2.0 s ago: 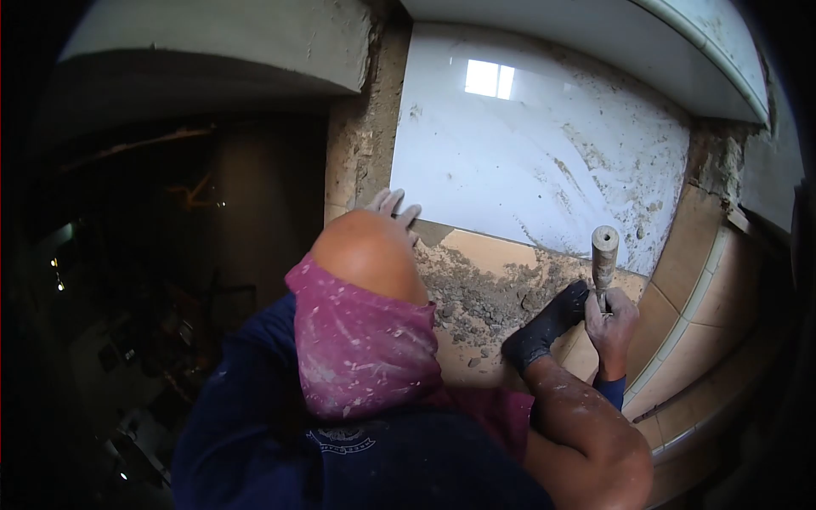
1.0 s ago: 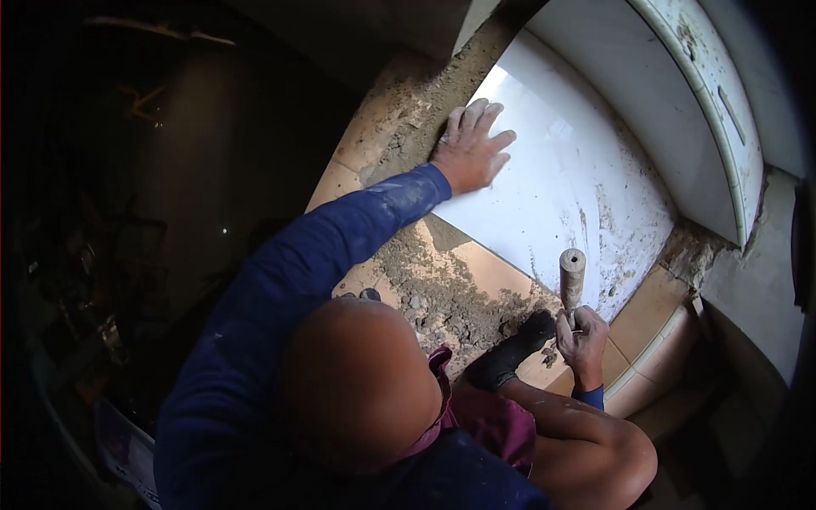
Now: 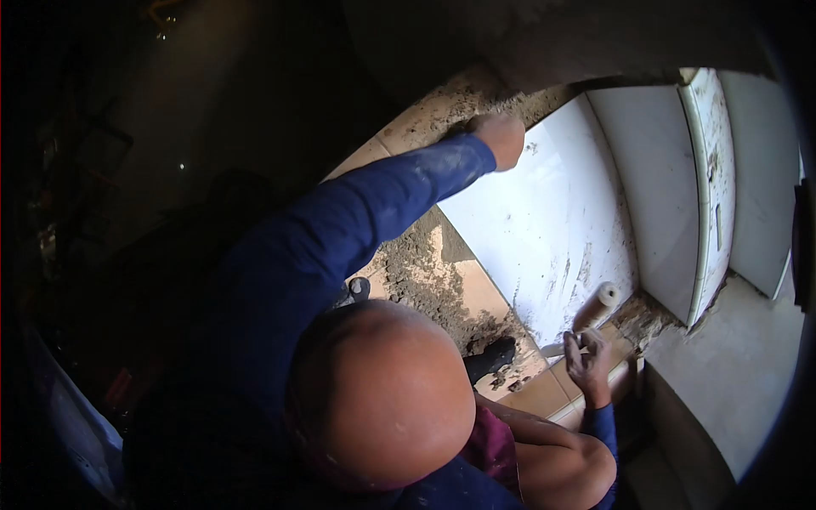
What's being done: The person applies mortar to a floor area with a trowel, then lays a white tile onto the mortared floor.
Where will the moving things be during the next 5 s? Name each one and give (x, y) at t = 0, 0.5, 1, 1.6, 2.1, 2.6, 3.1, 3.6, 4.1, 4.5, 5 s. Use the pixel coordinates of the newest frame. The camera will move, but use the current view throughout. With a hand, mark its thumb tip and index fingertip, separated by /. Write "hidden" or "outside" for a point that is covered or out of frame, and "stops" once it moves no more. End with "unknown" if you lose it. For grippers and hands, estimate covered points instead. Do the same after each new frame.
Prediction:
wooden-handled metal trowel: (584, 321) (610, 276) (607, 267) (625, 292) (541, 291) (635, 361) (633, 303) (633, 311) (611, 301) (597, 279) (602, 287)
narrow flat tile strip: (718, 227) (718, 227) (718, 227) (718, 227) (718, 227) (718, 227) (718, 227) (717, 225) (725, 229) (724, 180) (633, 197)
left hand: (505, 143)/(502, 144) (488, 165)/(486, 164) (485, 165)/(490, 153) (462, 225)/(470, 190) (562, 256)/(545, 252) (651, 362)/(646, 326) (635, 310)/(632, 291) (633, 330)/(633, 300) (614, 335)/(612, 294) (602, 319)/(595, 271) (595, 333)/(600, 287)
right hand: (569, 333)/(580, 347) (600, 280)/(602, 252) (597, 286)/(598, 274) (609, 313)/(617, 322) (543, 303)/(536, 303) (612, 238)/(622, 232) (615, 260)/(628, 255) (725, 250)/(731, 241) (723, 235)/(723, 230) (723, 197)/(722, 189) (640, 221)/(640, 213)

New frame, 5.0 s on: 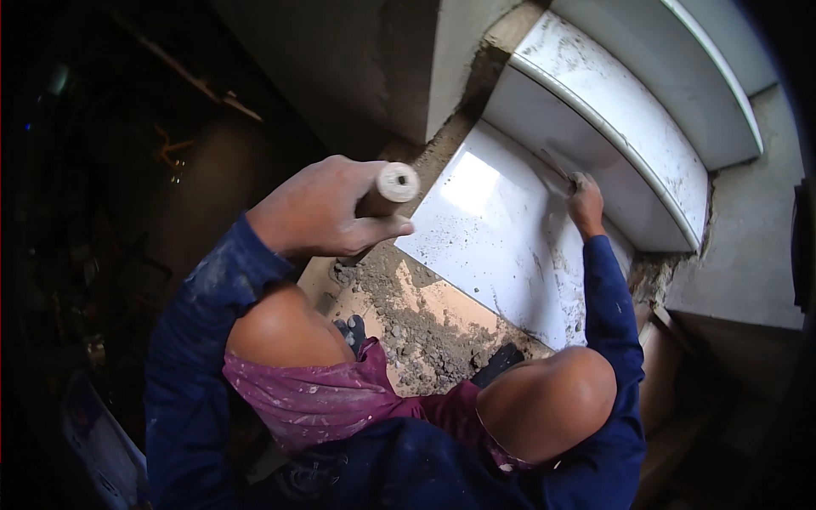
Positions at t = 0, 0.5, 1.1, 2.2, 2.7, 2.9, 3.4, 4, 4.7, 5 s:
wooden-handled metal trowel: (380, 200) (363, 203) (368, 199) (435, 208) (452, 208) (468, 211) (472, 211) (470, 208) (405, 219) (402, 232)
narrow flat tile strip: (561, 170) (570, 187) (412, 257) (550, 192) (600, 224) (583, 292) (608, 261) (578, 316) (428, 304) (384, 249)
left hand: (405, 231)/(389, 204) (380, 220)/(370, 203) (390, 216)/(381, 197) (447, 225)/(437, 209) (462, 219)/(451, 207) (479, 223)/(468, 210) (482, 222)/(476, 204) (481, 232)/(479, 205) (434, 220)/(420, 209) (434, 222)/(418, 209)
right hand: (575, 184)/(572, 178) (578, 214)/(579, 193) (443, 249)/(438, 247) (559, 205)/(556, 204) (603, 241)/(602, 234) (599, 301)/(597, 291) (615, 276)/(615, 268) (572, 327)/(573, 321) (452, 309)/(445, 300) (403, 259)/(393, 247)

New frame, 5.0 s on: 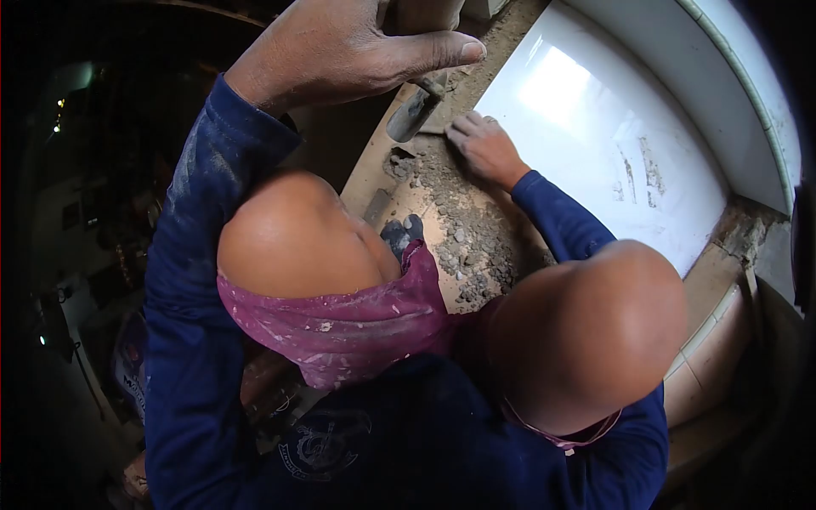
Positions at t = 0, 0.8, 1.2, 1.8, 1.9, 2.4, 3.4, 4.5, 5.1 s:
wooden-handled metal trowel: (421, 74) (377, 80) (395, 80) (407, 73) (426, 74) (456, 66) (576, 80) (541, 39) (617, 93)
narrow flat tile strip: (444, 133) (470, 184) (483, 211) (510, 237) (549, 192) (649, 274) (692, 243) (532, 235) (547, 228)
left hand: (475, 54)/(447, 37) (419, 54)/(399, 45) (450, 47)/(438, 38) (473, 52)/(450, 43) (489, 55)/(462, 47) (465, 48)/(468, 23) (595, 98)/(581, 68) (572, 95)/(558, 48) (553, 169)/(626, 157)
right hand: (465, 144)/(453, 130) (514, 243)/(500, 233) (507, 223)/(495, 208) (544, 245)/(535, 230) (558, 227)/(551, 210) (639, 296)/(646, 289) (682, 260)/(691, 251) (555, 243)/(547, 233) (620, 125)/(583, 119)

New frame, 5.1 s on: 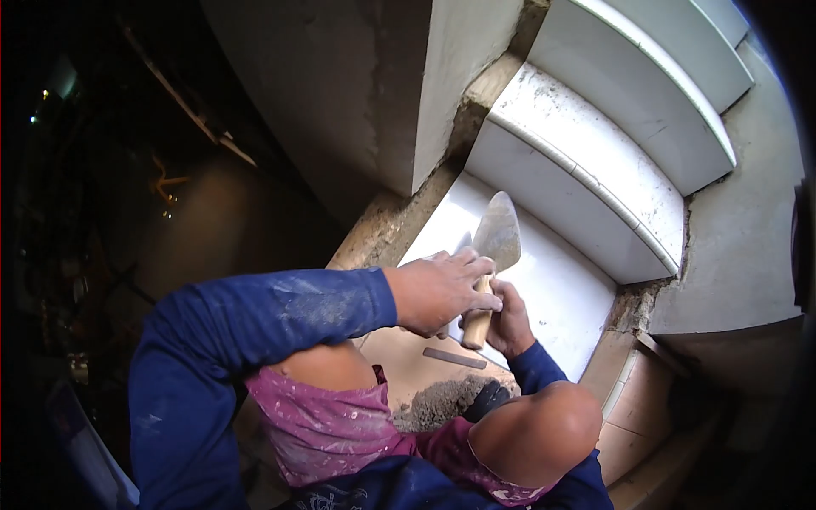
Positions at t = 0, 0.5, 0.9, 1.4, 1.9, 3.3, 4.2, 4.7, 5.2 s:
wooden-handled metal trowel: (488, 265) (492, 325) (494, 267) (545, 19) (517, 43) (487, 102) (479, 100) (482, 104) (477, 108)
left hand: (451, 316)/(491, 302) (472, 307)/(463, 294) (455, 290)/(449, 277) (454, 273)/(449, 260) (443, 279)/(437, 265) (454, 308)/(451, 288) (450, 306)/(446, 281) (455, 270)/(453, 245) outside
right hand: (493, 282)/(470, 282) (475, 351)/(481, 345) (493, 314)/(499, 297) (529, 35)/(536, 24) (534, 72)/(534, 66) (481, 148)/(497, 136) (473, 149)/(494, 126) stops

